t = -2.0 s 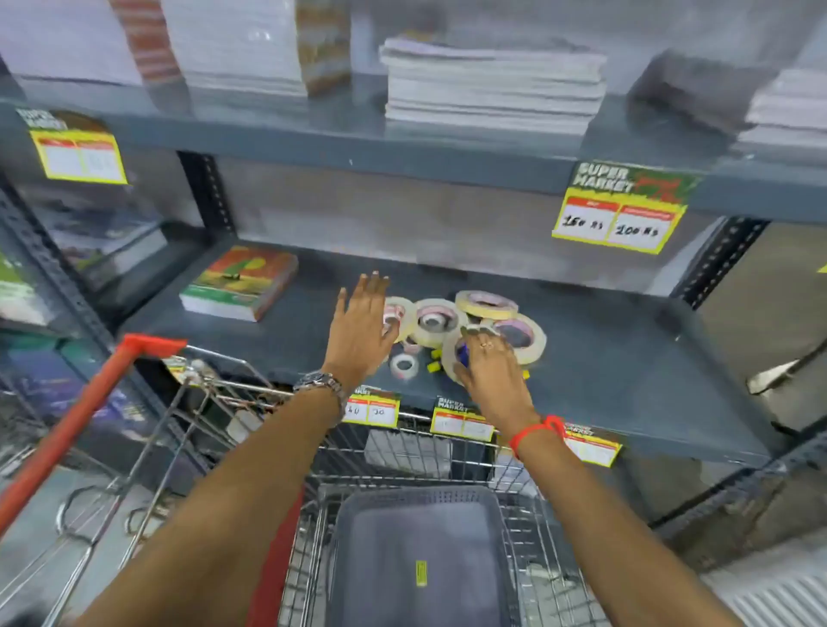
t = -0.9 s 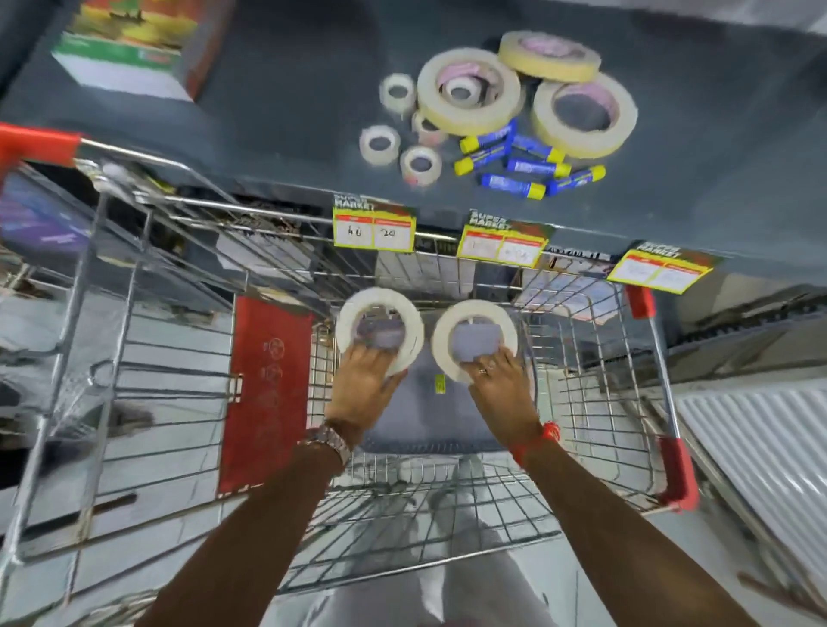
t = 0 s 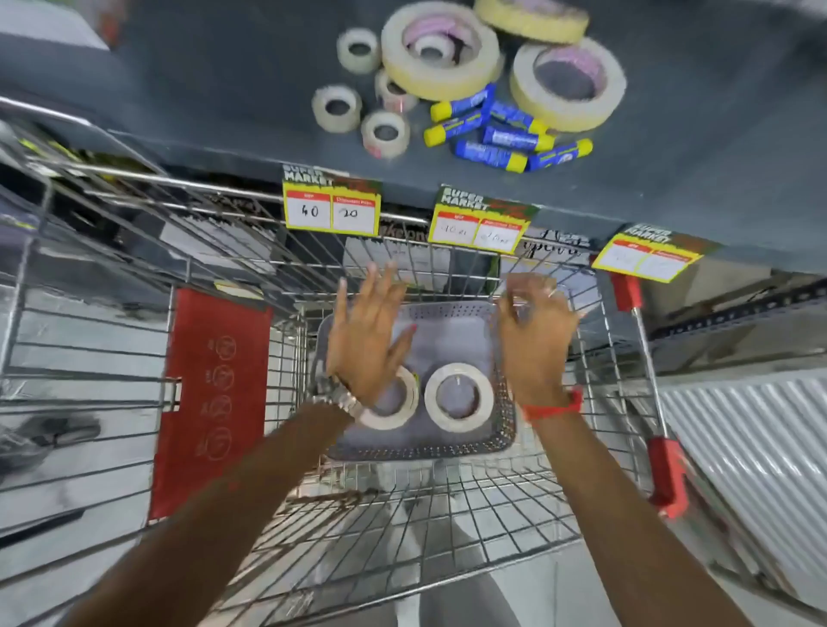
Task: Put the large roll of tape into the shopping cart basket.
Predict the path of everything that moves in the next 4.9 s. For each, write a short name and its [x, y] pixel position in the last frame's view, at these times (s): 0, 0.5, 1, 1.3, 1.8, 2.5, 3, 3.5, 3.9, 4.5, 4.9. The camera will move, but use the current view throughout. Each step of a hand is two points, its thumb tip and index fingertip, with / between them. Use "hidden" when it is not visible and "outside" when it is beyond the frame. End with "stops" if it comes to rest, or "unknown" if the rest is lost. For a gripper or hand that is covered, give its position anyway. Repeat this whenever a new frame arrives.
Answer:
small clear tape roll: [385, 133] [385, 133] [395, 154] [379, 332] [385, 334] [395, 340] stops
small clear tape roll: [336, 107] [336, 107] [336, 107] [336, 107] [336, 107] [336, 107] [362, 55] [435, 72] [437, 77] [453, 69] hidden
blue glue stick with yellow cap: [490, 155] [476, 156] [468, 191] [443, 331] [457, 353] stops
blue glue stick with yellow cap: [455, 127] [455, 127] [455, 127] [455, 127] [455, 127] [455, 127] [439, 128] [452, 128] [518, 112] [544, 151] [520, 147]
left hand: [416, 320]/[404, 275] [412, 153]/[387, 96] [416, 161]/[395, 124] [399, 338]/[381, 315] [406, 363]/[400, 330] [370, 121]/[323, 43] [384, 72]/[353, 18] [449, 101]/[444, 38] [441, 103]/[441, 46] [428, 95]/[442, 38] [431, 91]/[442, 18]
right hand: [510, 288]/[503, 279] [492, 164]/[497, 148] [480, 203]/[478, 181] [456, 344]/[453, 328] [481, 367]/[470, 349] [481, 130]/[461, 103] [465, 127]/[451, 115] [477, 126]/[461, 115] [541, 121]/[528, 89] [563, 155]/[558, 148] [537, 156]/[533, 147]

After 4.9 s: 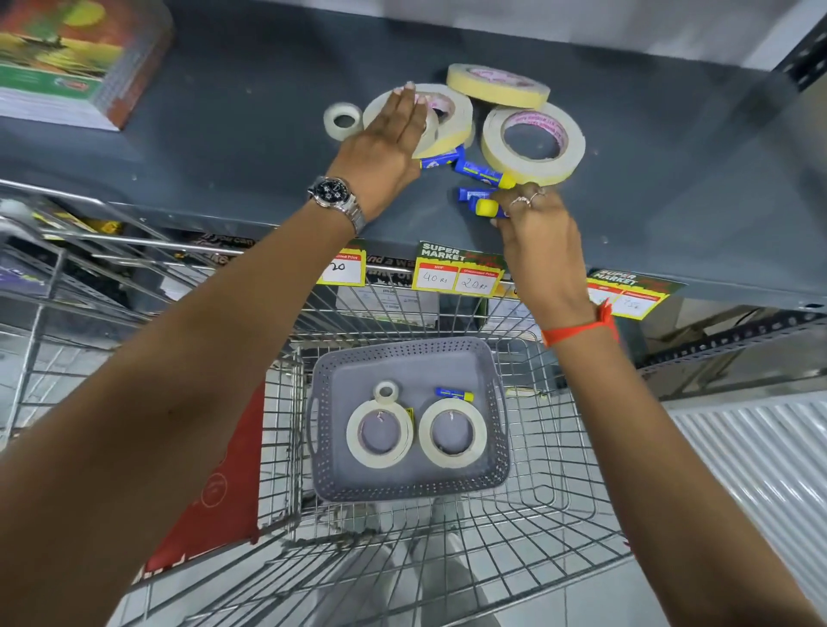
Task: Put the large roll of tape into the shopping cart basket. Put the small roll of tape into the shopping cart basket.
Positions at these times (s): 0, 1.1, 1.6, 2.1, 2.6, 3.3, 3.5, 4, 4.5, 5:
large masking tape roll: [420, 120] [382, 425] stops
blue glue stick with yellow cap: [490, 207] [440, 432] [446, 434] stops
blue glue stick with yellow cap: [442, 159] [442, 159] [442, 159] [442, 159] [452, 174] [421, 191] [408, 263] [381, 407] [365, 394] [349, 380]
blue glue stick with yellow cap: [485, 173] [485, 173] [485, 173] [485, 173] [485, 173] [464, 187] [440, 270] [446, 344] [450, 388] [452, 417]
blue glue stick with yellow cap: [473, 195] [473, 195] [473, 195] [473, 195] [481, 223] [464, 201] [446, 281] [444, 391] [442, 359] [441, 385]
left hand: [410, 156]/[416, 94] [364, 464]/[373, 432] [387, 457]/[376, 421] [414, 259]/[407, 201] [429, 188]/[437, 160] [403, 204]/[410, 180] [385, 282]/[382, 263] [373, 431]/[370, 420] [387, 385]/[387, 351] [345, 117]/[334, 66]
right hand: [507, 212]/[504, 202] [445, 442]/[443, 426] [456, 426]/[453, 405] [513, 245]/[503, 230] [498, 228]/[500, 215] [477, 202]/[476, 186] [455, 291]/[454, 268] [458, 416]/[450, 393] [457, 368]/[445, 346] [402, 157]/[417, 141]

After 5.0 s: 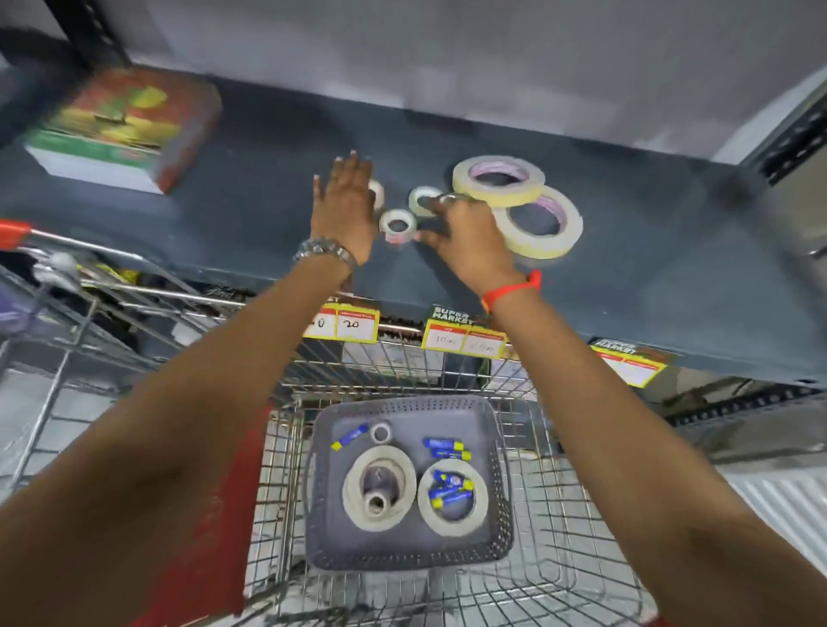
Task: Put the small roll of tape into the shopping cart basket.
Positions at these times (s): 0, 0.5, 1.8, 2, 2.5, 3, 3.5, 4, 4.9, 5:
large masking tape roll: [498, 180] [498, 180] [498, 180] [498, 180] [498, 180] [498, 180] [498, 180] [501, 177] [509, 173] [512, 172]
small clear tape roll: [372, 195] [368, 196] [459, 211] [462, 215] [475, 206] [462, 213] [390, 386] [392, 438] [394, 515] [394, 515]
small clear tape roll: [397, 226] [398, 216] [470, 268] [479, 267] [477, 267] [479, 275] [444, 400] [431, 496] [457, 507] [457, 507]
small clear tape roll: [424, 200] hidden hidden hidden hidden hidden [448, 410] hidden hidden hidden
small clear tape roll: [468, 214] [468, 214] [468, 214] [468, 214] [446, 269] [424, 324] [401, 381] [374, 433] [333, 512] [333, 512]
left hand: [368, 193]/[361, 152] [379, 205]/[367, 176] [472, 225]/[460, 204] [472, 232]/[460, 214] [476, 220]/[475, 199] [468, 225]/[458, 214] [402, 397]/[386, 362] [397, 521]/[399, 482] [488, 216]/[493, 172] [489, 200]/[504, 149]
right hand: [418, 230]/[431, 216] [388, 227]/[410, 216] [458, 284]/[461, 246] [468, 282]/[471, 249] [466, 281]/[475, 255] [468, 288]/[472, 260] [433, 416]/[436, 370] [433, 520]/[433, 484] [540, 246]/[549, 217] [528, 244]/[540, 212]

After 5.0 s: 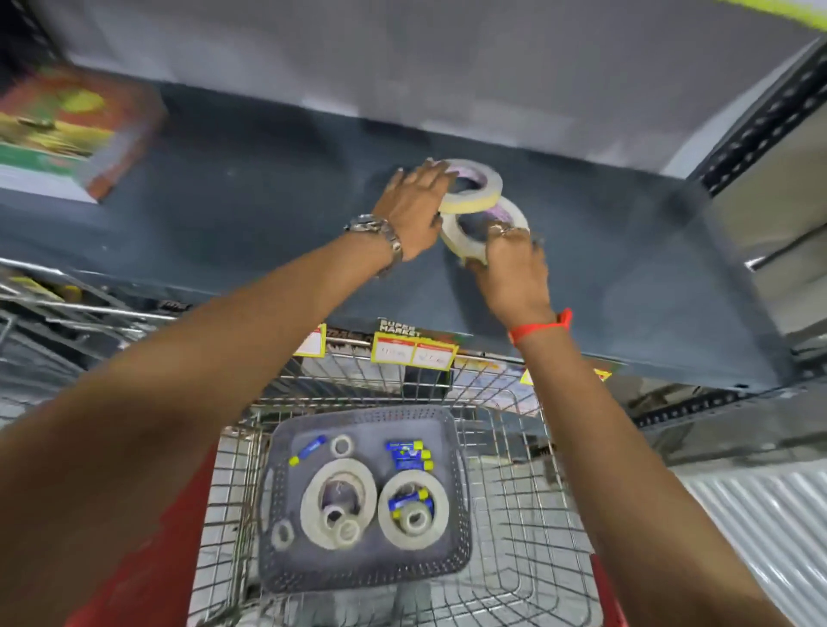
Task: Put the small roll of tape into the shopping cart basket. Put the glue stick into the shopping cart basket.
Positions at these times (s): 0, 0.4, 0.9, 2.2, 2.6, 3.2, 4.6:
large masking tape roll: [463, 185] [449, 199] [396, 241] hidden [318, 483] [318, 483] [331, 471]
large masking tape roll: [485, 229] [480, 245] [472, 308] [402, 477] [404, 456] [407, 401] [554, 306]
left hand: [436, 213]/[449, 163] [431, 219]/[452, 193] [393, 296]/[395, 257] [362, 408]/[348, 351] [342, 302]/[315, 257] [344, 307]/[322, 265] [345, 304]/[322, 262]
right hand: [474, 256]/[487, 225] [478, 273]/[474, 243] [449, 364]/[460, 340] [391, 500]/[393, 487] unknown

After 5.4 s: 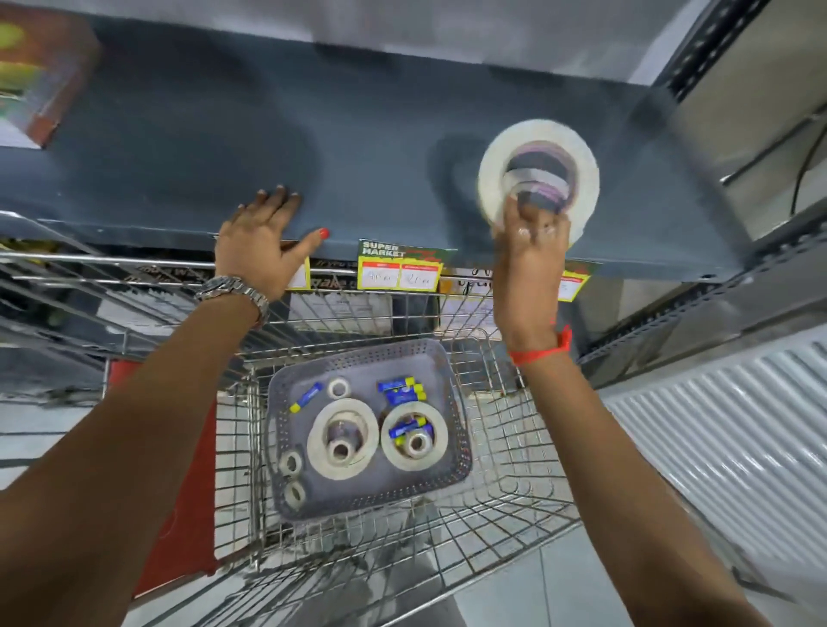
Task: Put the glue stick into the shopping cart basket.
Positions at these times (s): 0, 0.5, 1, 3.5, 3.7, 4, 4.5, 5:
large masking tape roll: [413, 436] [413, 436] [413, 436] [408, 430] [398, 413] [387, 390] [550, 167] [537, 187]
large masking tape roll: [342, 437] [342, 437] [342, 435] [529, 199] stops
large masking tape roll: [539, 177] [515, 218] stops
right hand: [518, 233]/[517, 194] [471, 265]/[474, 224] [369, 458]/[367, 465] [379, 449]/[394, 435] [369, 431]/[385, 417] [355, 413]/[382, 414] [504, 217]/[524, 184] [407, 306]/[406, 276]

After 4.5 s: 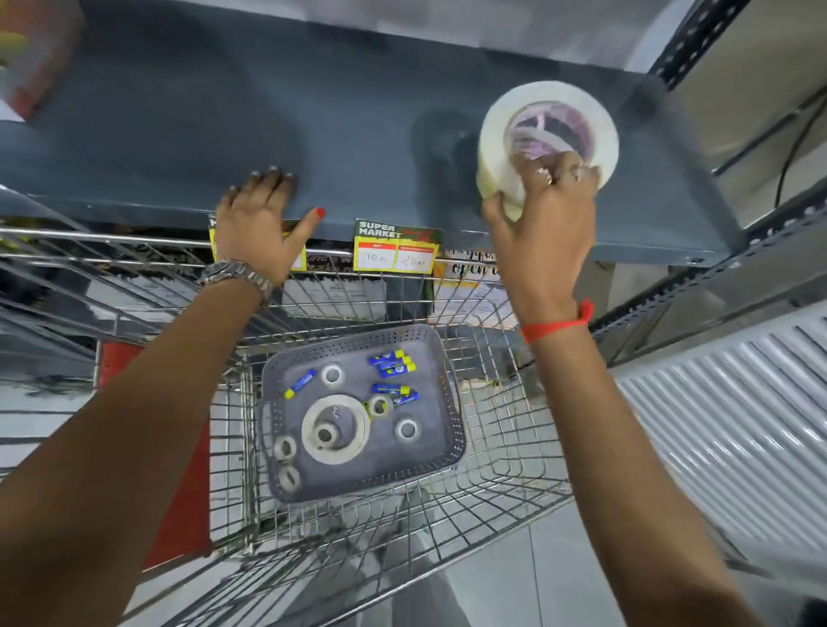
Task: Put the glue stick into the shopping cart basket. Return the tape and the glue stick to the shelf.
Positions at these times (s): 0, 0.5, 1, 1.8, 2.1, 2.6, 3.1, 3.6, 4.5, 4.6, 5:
large masking tape roll: [336, 429] [336, 429] [335, 429] [391, 282] [573, 109] [541, 158] stops
large masking tape roll: [548, 145] [531, 171] stops
small clear tape roll: [407, 429] [407, 429] [407, 429] [407, 429] [407, 429] [407, 429] hidden hidden [407, 427] [409, 425] [362, 412]
small clear tape roll: [380, 406] [380, 406] [380, 406] [380, 406] [380, 406] [380, 406] [380, 406] [381, 409] [422, 396] [425, 393] [411, 375]
left hand: [317, 209]/[288, 175] [314, 210]/[285, 175] [317, 208]/[288, 173] [318, 209]/[291, 175] [317, 210]/[289, 173] [314, 210]/[285, 175] [316, 205]/[288, 170] [317, 203]/[289, 195] [416, 439]/[405, 409] [419, 434]/[406, 408] [371, 422]/[365, 400]
right hand: [501, 195]/[521, 162] [404, 287]/[403, 257] [359, 450]/[366, 460] [353, 326]/[365, 303] [518, 166]/[536, 132] [451, 251]/[453, 218] [393, 419]/[385, 406] [387, 421]/[381, 400] [429, 407]/[420, 383] [430, 404]/[424, 381] [407, 393]/[409, 356]

